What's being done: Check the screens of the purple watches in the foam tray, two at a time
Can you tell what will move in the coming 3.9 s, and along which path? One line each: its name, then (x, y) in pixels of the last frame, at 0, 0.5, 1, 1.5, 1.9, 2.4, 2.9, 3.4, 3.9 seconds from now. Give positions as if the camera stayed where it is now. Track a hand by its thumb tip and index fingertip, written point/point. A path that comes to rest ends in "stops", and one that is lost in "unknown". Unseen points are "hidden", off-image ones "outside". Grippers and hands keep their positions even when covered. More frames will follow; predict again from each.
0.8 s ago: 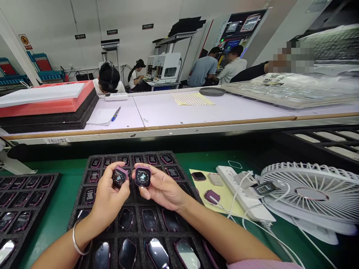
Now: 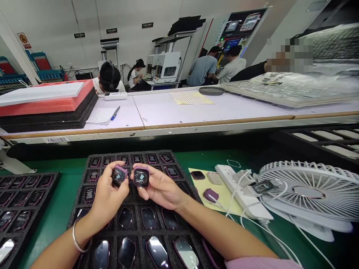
purple smartwatch: (118, 176) (118, 171) (125, 172) (127, 174) (127, 175) (127, 173) (129, 175) stops
left hand: (127, 179)/(124, 165) (128, 174)/(121, 158) (123, 166)/(125, 160) (128, 174)/(127, 165) (129, 176)/(127, 166) (130, 177)/(128, 164) (126, 170)/(129, 165) (128, 176)/(129, 167) (129, 175)/(128, 167)
right hand: (149, 179)/(134, 167) (143, 170)/(133, 161) (144, 170)/(139, 161) (142, 174)/(138, 163) (142, 175)/(138, 164) (143, 178)/(138, 161) (145, 168)/(140, 164) (142, 175)/(140, 166) (141, 177)/(139, 167)

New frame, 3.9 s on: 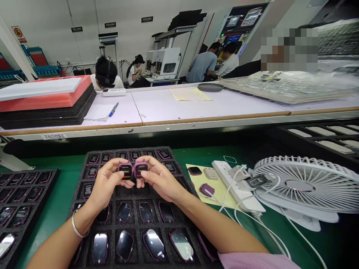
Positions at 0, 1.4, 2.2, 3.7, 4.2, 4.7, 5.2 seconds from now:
purple smartwatch: (126, 171) (112, 183) (120, 162) (125, 165) stops
purple smartwatch: (141, 170) hidden (139, 162) (141, 163) stops
left hand: (126, 170)/(126, 163) (126, 203)/(117, 158) (130, 168)/(120, 154) (126, 171)/(125, 156) (130, 172)/(126, 157) stops

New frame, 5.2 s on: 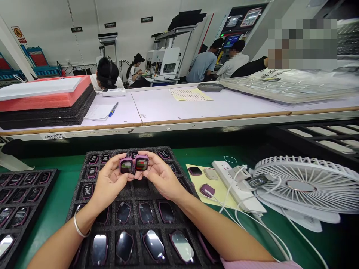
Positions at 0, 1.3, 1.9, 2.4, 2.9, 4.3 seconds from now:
purple smartwatch: (127, 166) (119, 137) (105, 51) (102, 44) (100, 51) (122, 181)
purple smartwatch: (141, 163) (137, 134) (134, 37) (134, 31) (132, 37) (137, 177)
left hand: (132, 173)/(126, 156) (117, 140)/(119, 126) (115, 71)/(105, 37) (116, 65)/(102, 28) (117, 70)/(100, 33) (126, 181)/(124, 168)
right hand: (140, 171)/(138, 154) (143, 124)/(135, 124) (137, 66)/(130, 31) (138, 67)/(127, 23) (133, 71)/(125, 30) (136, 177)/(131, 167)

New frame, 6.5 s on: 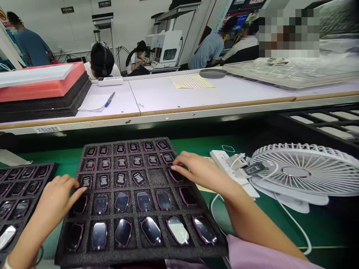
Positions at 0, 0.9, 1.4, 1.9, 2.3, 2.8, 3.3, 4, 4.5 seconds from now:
purple smartwatch: (80, 203) (111, 153) (115, 165) stops
purple smartwatch: (177, 175) (128, 154) (126, 165) (128, 164) (128, 166) stops
left hand: (89, 189)/(82, 189) (121, 152)/(116, 143) (121, 166)/(119, 155) (120, 165)/(117, 157) (120, 166)/(117, 157) (121, 166)/(117, 156) stops
right hand: (170, 166)/(170, 167) (130, 151)/(123, 145) (131, 168)/(123, 156) (134, 167)/(124, 156) (135, 169)/(124, 157) stops

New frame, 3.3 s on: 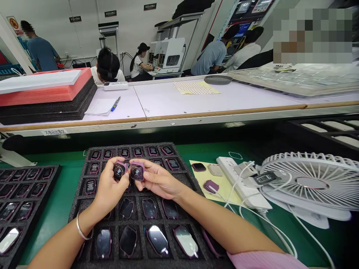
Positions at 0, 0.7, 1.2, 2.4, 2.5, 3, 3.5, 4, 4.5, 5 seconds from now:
purple smartwatch: (119, 170) (120, 171) (120, 171) (124, 164) (125, 165) (127, 166) (127, 168) stops
purple smartwatch: (137, 172) (137, 172) (137, 173) (140, 162) (139, 163) (141, 164) stops
left hand: (127, 172)/(123, 160) (127, 172)/(124, 161) (129, 172)/(124, 161) (123, 160)/(122, 151) (125, 162)/(123, 152) (128, 170)/(126, 158) (128, 171)/(126, 159) (131, 169)/(126, 159) (126, 164)/(129, 159) (128, 170)/(129, 160)
right hand: (144, 175)/(131, 162) (144, 175)/(131, 163) (144, 175)/(131, 163) (142, 159)/(136, 154) (142, 161)/(135, 154) (140, 168)/(136, 157) (140, 168)/(136, 158) (139, 172)/(136, 158) (142, 161)/(138, 159) (139, 167)/(138, 159)

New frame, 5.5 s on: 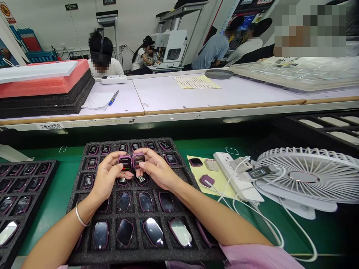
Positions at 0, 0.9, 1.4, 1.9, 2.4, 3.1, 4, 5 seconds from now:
purple smartwatch: (125, 164) (124, 163) (121, 170) (112, 187) (122, 156) (124, 160) (122, 158) (122, 163)
purple smartwatch: (139, 160) (138, 158) (137, 166) (165, 238) (140, 154) (140, 156) (142, 157) (145, 161)
right hand: (137, 163)/(134, 154) (137, 164)/(134, 152) (136, 180)/(131, 156) (170, 265)/(148, 214) (141, 158)/(137, 146) (141, 162)/(137, 148) (143, 163)/(139, 149) (147, 168)/(139, 151)

